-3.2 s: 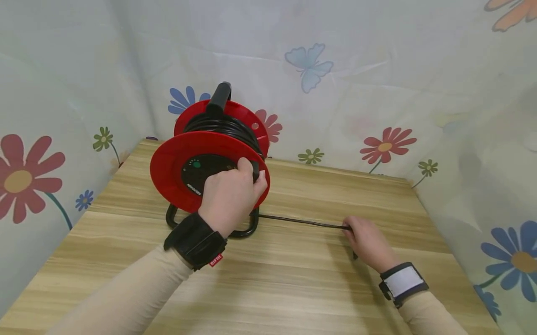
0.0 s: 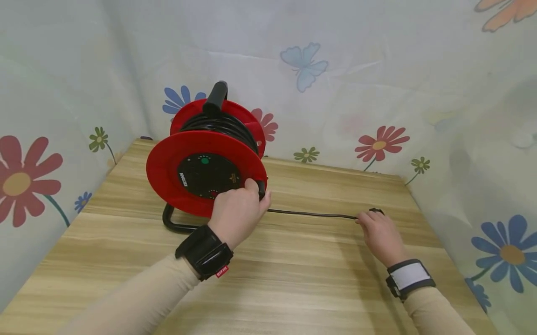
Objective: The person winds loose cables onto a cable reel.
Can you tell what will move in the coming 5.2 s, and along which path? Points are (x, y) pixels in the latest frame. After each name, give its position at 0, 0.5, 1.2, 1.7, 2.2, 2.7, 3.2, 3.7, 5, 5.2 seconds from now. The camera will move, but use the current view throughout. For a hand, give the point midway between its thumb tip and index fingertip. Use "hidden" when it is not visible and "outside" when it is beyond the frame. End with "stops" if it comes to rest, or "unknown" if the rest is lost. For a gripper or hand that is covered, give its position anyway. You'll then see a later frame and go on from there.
black power cord with plug: (323, 215) (319, 214) (310, 212) (306, 211) (305, 207) (314, 205) (314, 209) (309, 210) (303, 215) (300, 216)
left hand: (263, 197) (262, 206) (256, 214) (250, 218) (247, 220) (244, 221) (240, 222) (228, 226) (209, 226) (204, 224)
right hand: (360, 220) (351, 219) (339, 216) (335, 214) (336, 213) (355, 211) (359, 215) (353, 218) (338, 222) (332, 223)

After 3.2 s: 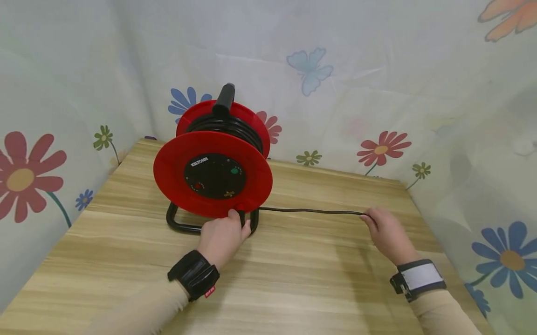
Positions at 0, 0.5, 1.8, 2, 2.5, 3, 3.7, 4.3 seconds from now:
black power cord with plug: (317, 211) (312, 212) (306, 217) (303, 218) (299, 217) (293, 216) (283, 218) (273, 215)
left hand: (245, 223) (233, 226) (213, 227) (209, 225) (202, 220) (191, 208) (176, 192) (172, 181)
right hand: (362, 218) (356, 221) (340, 225) (335, 225) (327, 226) (317, 224) (301, 224) (286, 218)

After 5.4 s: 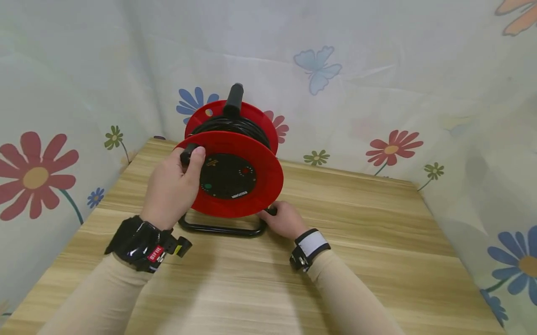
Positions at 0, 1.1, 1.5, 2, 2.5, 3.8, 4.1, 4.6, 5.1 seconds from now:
left hand: (203, 161) (205, 153) (217, 155) (227, 157) (230, 157) (249, 163) (252, 164) (255, 168) (260, 173)
right hand: (268, 213) (257, 209) (262, 205) (260, 203) (261, 203) (260, 201) stops

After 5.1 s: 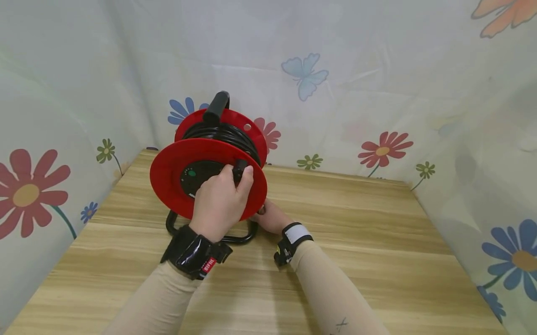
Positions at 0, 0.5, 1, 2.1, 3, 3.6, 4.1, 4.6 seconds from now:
left hand: (249, 179) (257, 188) (261, 194) (263, 212) (255, 225) (243, 231) (229, 234) (214, 234)

